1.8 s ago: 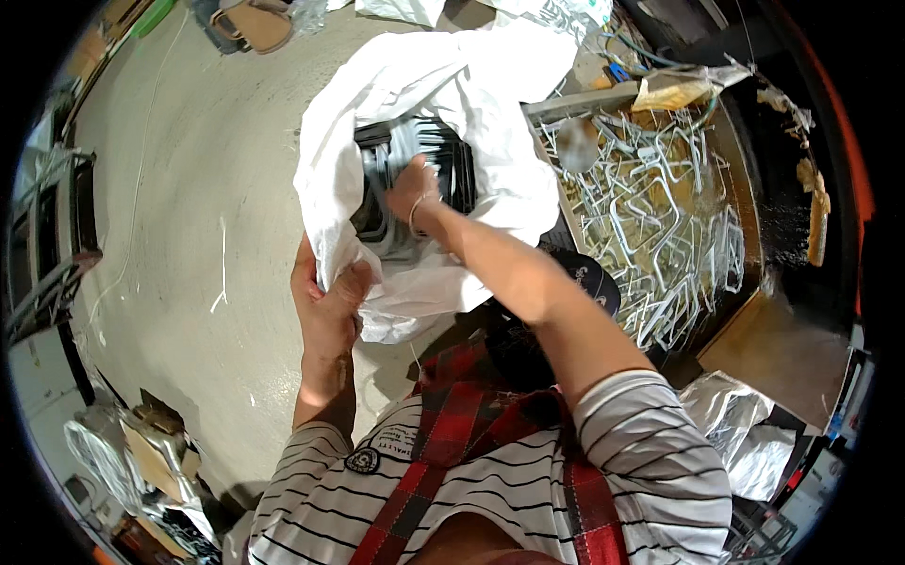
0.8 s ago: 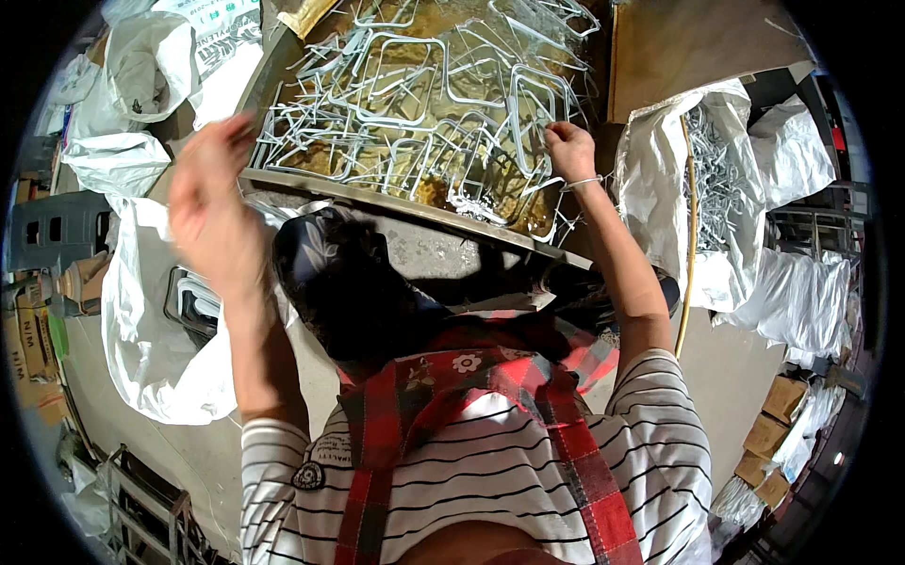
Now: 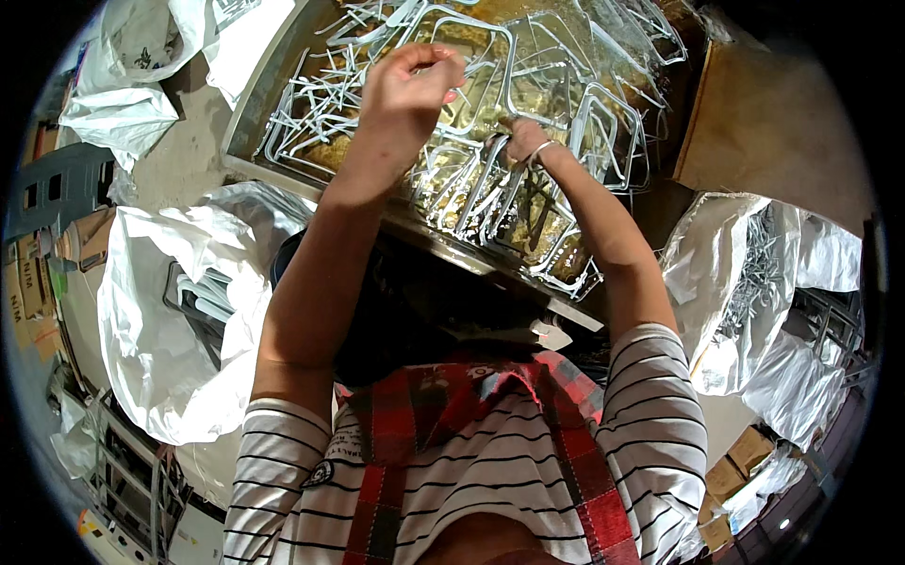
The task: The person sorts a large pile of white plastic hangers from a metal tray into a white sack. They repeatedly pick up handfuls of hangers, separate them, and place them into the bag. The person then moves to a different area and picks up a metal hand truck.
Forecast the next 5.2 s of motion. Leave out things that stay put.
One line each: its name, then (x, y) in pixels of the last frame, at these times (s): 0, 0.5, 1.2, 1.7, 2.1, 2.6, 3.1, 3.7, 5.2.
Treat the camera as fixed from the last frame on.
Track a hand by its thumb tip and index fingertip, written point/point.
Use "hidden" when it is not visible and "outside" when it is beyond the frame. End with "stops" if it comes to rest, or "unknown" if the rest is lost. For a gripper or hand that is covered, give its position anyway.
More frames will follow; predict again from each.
large bundle of grey plastic hangers: (484, 186) (524, 174) (478, 109) (521, 132) (403, 107) (460, 120) (317, 95) (346, 70) (390, 72)
left hand: (459, 59)/(460, 64) (553, 195)/(537, 140) (464, 53)/(466, 60) (558, 152)/(540, 143) (428, 14)/(413, 53) (499, 99)/(503, 90) (320, 30)/(337, 41) (391, 36)/(395, 39) (486, 74)/(466, 78)
right hand: (502, 144)/(504, 130) (560, 142)/(547, 117) (548, 184)/(558, 163) (608, 147)/(625, 128) (592, 273)/(592, 270) (642, 129)/(631, 150) (507, 149)/(486, 126) (596, 155)/(596, 138) (635, 117)/(630, 112)

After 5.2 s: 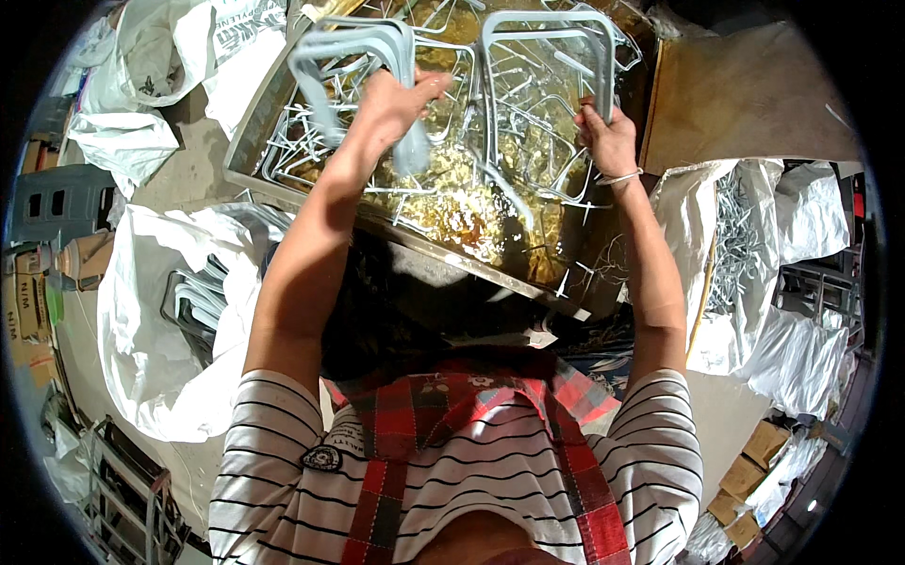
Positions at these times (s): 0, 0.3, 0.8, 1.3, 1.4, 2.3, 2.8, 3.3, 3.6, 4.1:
large bundle of grey plastic hangers: (371, 85) (424, 124) (363, 103) (415, 107) (443, 127) (453, 129) (430, 127) (416, 140) (449, 142) (442, 141)
left hand: (447, 80)/(433, 87) (449, 74)/(453, 76) (369, 57)/(372, 45) (466, 113)/(459, 119) (489, 123)/(488, 124) (494, 117)/(495, 114) (442, 88)/(450, 89) (445, 114)/(444, 123) (472, 108)/(473, 112) (448, 96)/(453, 99)
right hand: (585, 107)/(579, 104) (536, 101)/(535, 104) (555, 190)/(554, 174) (557, 159)/(557, 139) (549, 144)/(549, 121) (546, 186)/(538, 139) (573, 108)/(581, 91) (512, 153)/(528, 163) (482, 168)/(494, 149) (497, 200)/(498, 162)

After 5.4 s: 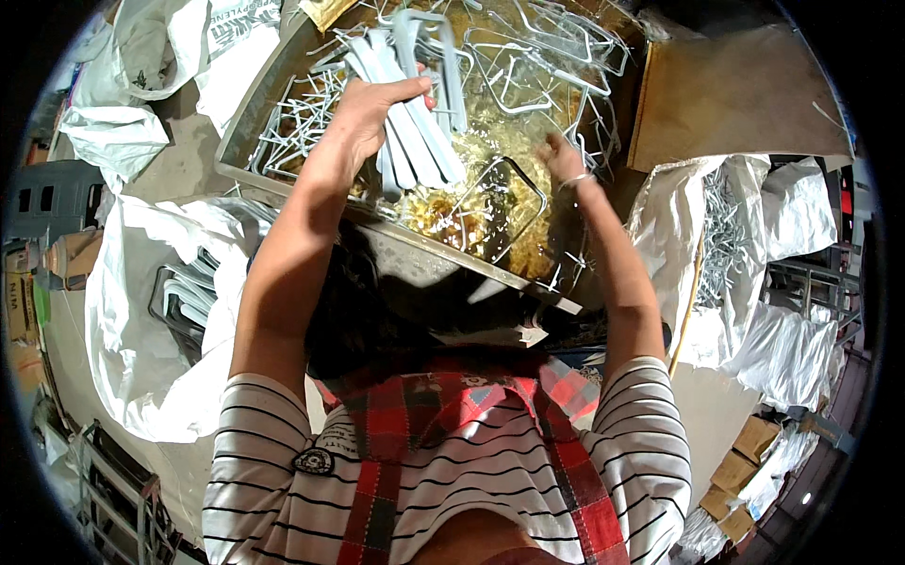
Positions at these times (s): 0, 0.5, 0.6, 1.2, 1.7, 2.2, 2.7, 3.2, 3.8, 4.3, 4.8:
large bundle of grey plastic hangers: (403, 106) (431, 112) (442, 126) (446, 118) (394, 75) (399, 80) (337, 74) (274, 100) (271, 90) (306, 93) (411, 108)
left hand: (428, 84)/(426, 74) (460, 121)/(462, 101) (471, 123)/(470, 109) (436, 85)/(443, 83) (315, 45)/(332, 45) (333, 44)/(355, 47) (283, 49)/(289, 42) (264, 66)/(274, 63) (276, 59)/(277, 58) (341, 58)/(329, 68) (443, 84)/(447, 95)
right hand: (533, 148)/(546, 132) (545, 107)/(547, 93) (542, 93)/(541, 78) (489, 136)/(462, 112) (481, 165)/(504, 153) (481, 122)/(471, 84) (560, 114)/(543, 123) (466, 92)/(475, 101) (408, 71)/(414, 76) (464, 49)/(489, 52) (418, 127)/(455, 103)

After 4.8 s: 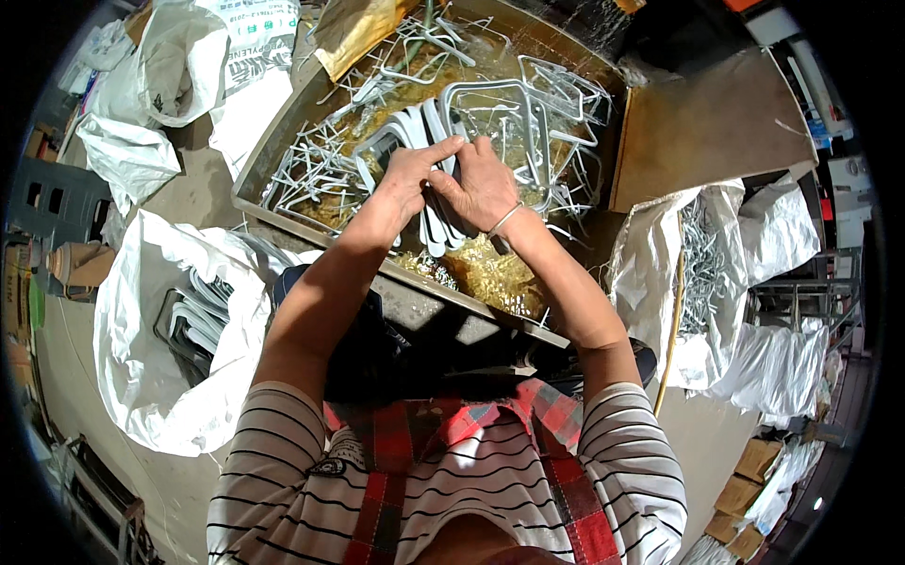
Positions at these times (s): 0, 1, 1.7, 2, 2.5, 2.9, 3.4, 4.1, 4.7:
large bundle of grey plastic hangers: (424, 158) (436, 146) (432, 145) (396, 116) (426, 151) (444, 162) (421, 136) (446, 166) (438, 173)
left hand: (453, 138)/(455, 148) (424, 106)/(432, 108) (427, 111)/(437, 118) (388, 91)/(390, 95) (457, 145)/(458, 145) (437, 117)/(445, 133) (396, 91)/(407, 104) (458, 154)/(462, 153) (392, 108)/(407, 127)
right hand: (431, 175)/(461, 156) (512, 211)/(516, 215) (523, 194)/(520, 201) (589, 229)/(586, 241) (558, 154)/(565, 127) (523, 117)/(548, 103) (495, 235)/(498, 213) (486, 161)/(484, 156) (565, 174)/(557, 168)

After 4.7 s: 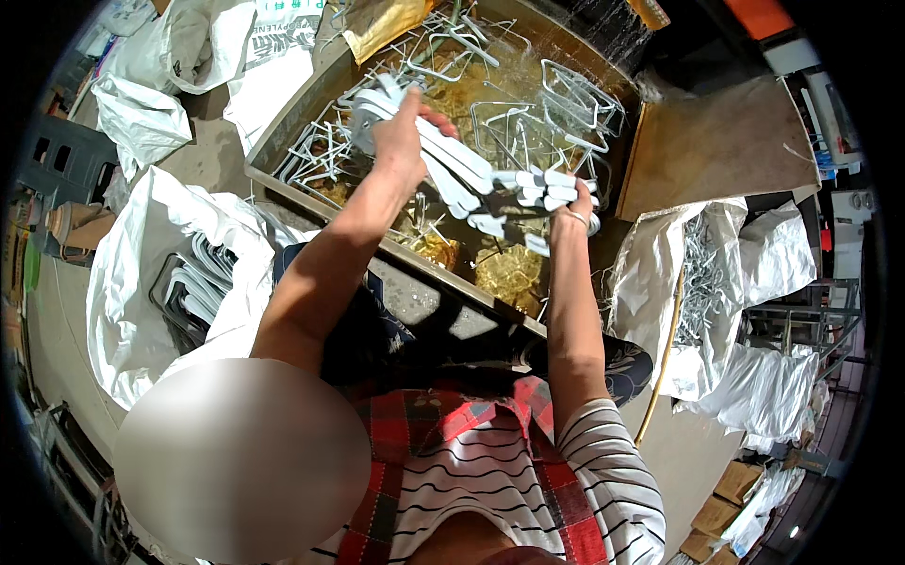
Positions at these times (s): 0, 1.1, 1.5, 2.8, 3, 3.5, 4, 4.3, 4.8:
white woven sack: (178, 280) (178, 280) (178, 280) (206, 302) (206, 310) (210, 306) (212, 303) (212, 307) (213, 315)
large bundle of grey plastic hangers: (452, 162) (542, 296) (106, 280) (209, 294) (209, 294) (186, 305) (172, 302) (193, 287) (190, 295)
left hand: (417, 93)/(429, 112) (528, 454)/(582, 434) (123, 175)/(138, 153) (262, 213)/(258, 212) (240, 196)/(231, 192) (253, 223)/(245, 218) (218, 279)/(194, 297) (223, 291)/(199, 304) (221, 304)/(209, 308)
right hand: (574, 175)/(566, 169) (617, 293)/(609, 264) (272, 174)/(297, 129) (213, 255)/(212, 260) (206, 253)/(205, 257) (200, 268)/(204, 270) (197, 291)/(206, 280) (268, 191)/(276, 186) (370, 173)/(381, 172)

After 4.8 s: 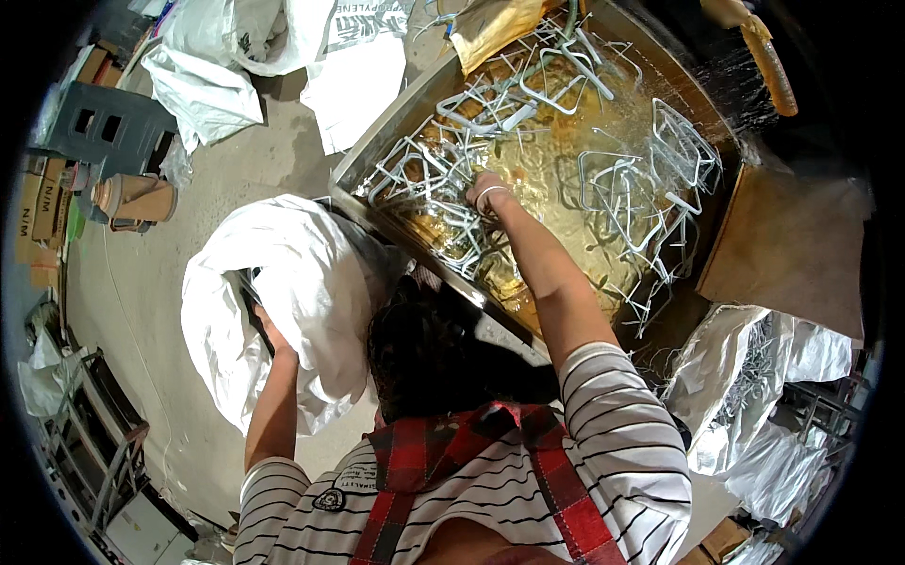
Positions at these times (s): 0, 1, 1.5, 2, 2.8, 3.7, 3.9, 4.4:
small bundle of grey plastic hangers: (455, 181) (579, 256) (463, 119) (442, 104) (591, 193) (507, 168) (518, 158) (574, 210)
tangled grey plastic hangers: hidden hidden hidden hidden hidden (525, 256) (553, 266) (652, 237)
left hand: (291, 298)/(276, 298) (528, 159)/(538, 176) (481, 116)/(477, 110) (455, 100)/(459, 92) (622, 208)/(622, 190) (533, 120)/(530, 119) (555, 131)/(546, 132) (598, 209)/(600, 197)
right hand: (474, 196)/(484, 194) (603, 316)/(615, 281) (663, 137)/(659, 146) (543, 121)/(549, 128) (665, 241)/(669, 220) (538, 242)/(531, 235) (581, 239)/(582, 230) (693, 245)/(710, 239)

